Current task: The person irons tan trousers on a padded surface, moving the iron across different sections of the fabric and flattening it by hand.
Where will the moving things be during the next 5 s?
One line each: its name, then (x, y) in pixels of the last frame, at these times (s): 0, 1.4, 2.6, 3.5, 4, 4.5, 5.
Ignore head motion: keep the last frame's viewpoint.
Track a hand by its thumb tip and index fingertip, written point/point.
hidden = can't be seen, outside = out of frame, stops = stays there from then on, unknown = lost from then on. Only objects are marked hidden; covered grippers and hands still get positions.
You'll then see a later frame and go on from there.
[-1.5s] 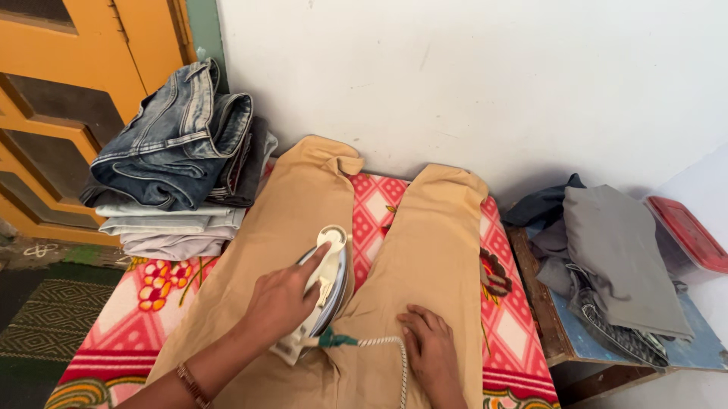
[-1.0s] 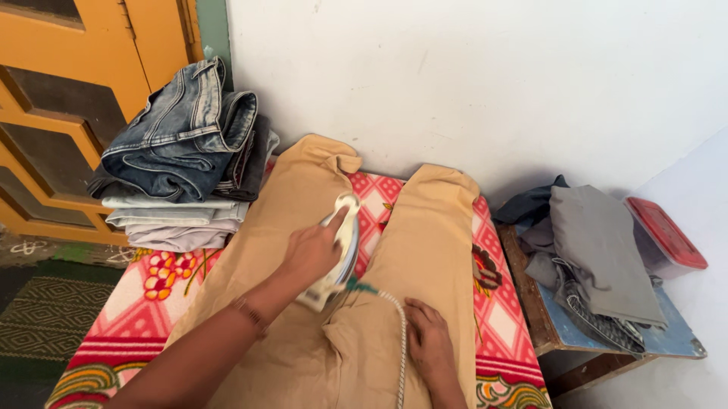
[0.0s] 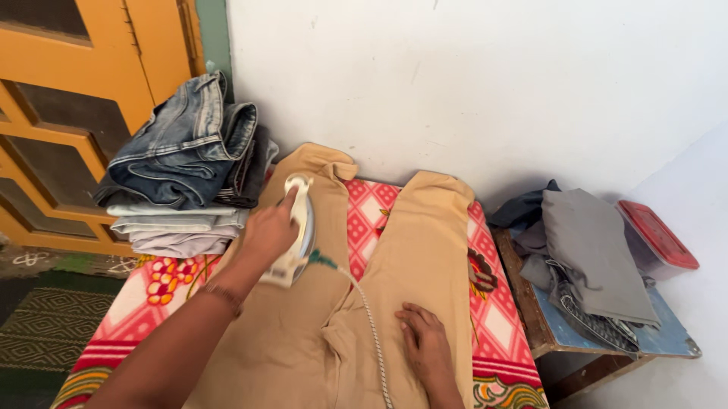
cream and chrome clothes iron: (290, 231) (396, 344) (381, 302) (393, 273) (401, 264) (400, 259) (422, 224)
left hand: (291, 221)/(293, 186) (372, 351)/(384, 324) (335, 346)/(334, 342) (330, 346)/(330, 339) (341, 361)/(342, 345) (342, 365)/(343, 349) (337, 363)/(337, 349)
right hand: (404, 324)/(400, 314) (399, 351)/(428, 315) (391, 282)/(410, 283) (404, 250)/(422, 257) (415, 244)/(432, 250) (415, 239)/(432, 243) (429, 197)/(444, 207)

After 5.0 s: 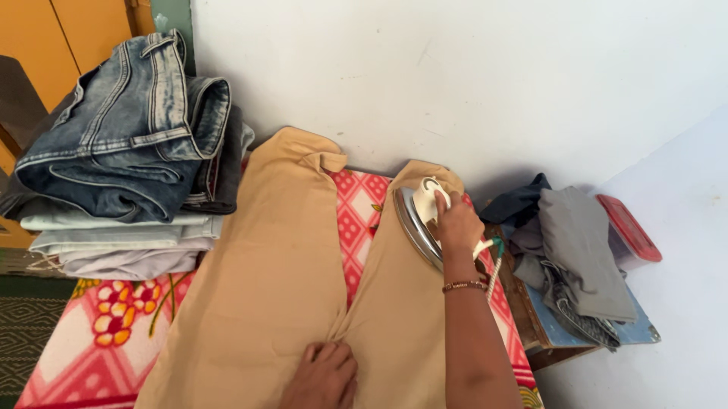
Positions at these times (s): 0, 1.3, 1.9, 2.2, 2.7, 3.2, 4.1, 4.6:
cream and chrome clothes iron: (428, 223) (467, 292) (451, 275) (446, 280) (427, 329) (424, 269) (588, 327) (572, 349)
left hand: (354, 385)/(352, 370) (363, 387)/(358, 383) (364, 376)/(359, 374) (362, 385)/(363, 374) (360, 373)/(362, 363) (354, 374)/(357, 364) (355, 366)/(359, 355) (358, 364)/(360, 352)
right hand: (438, 194)/(450, 203) (473, 281)/(474, 236) (449, 274)/(452, 225) (451, 266)/(440, 223) (435, 313)/(415, 271) (426, 254)/(417, 217) (590, 333)/(600, 340) (565, 358)/(561, 352)

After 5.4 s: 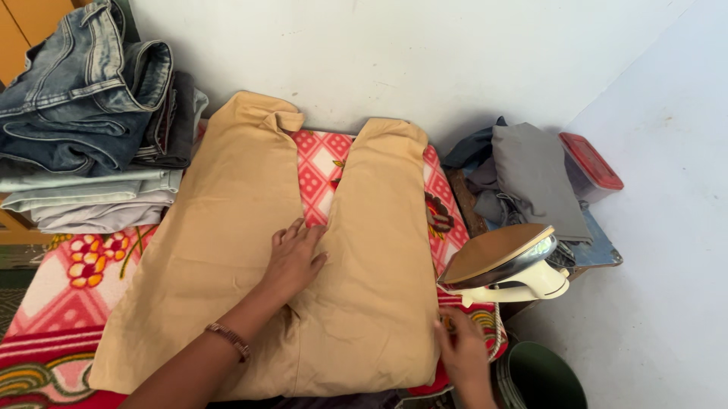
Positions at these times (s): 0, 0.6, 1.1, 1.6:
left hand: (323, 257)/(320, 231) (327, 249)/(331, 232) (321, 243)/(328, 236) (302, 321)/(311, 306)
right hand: (438, 325)/(444, 313) (416, 294)/(419, 277) (451, 292)/(445, 277) (444, 374)/(438, 360)

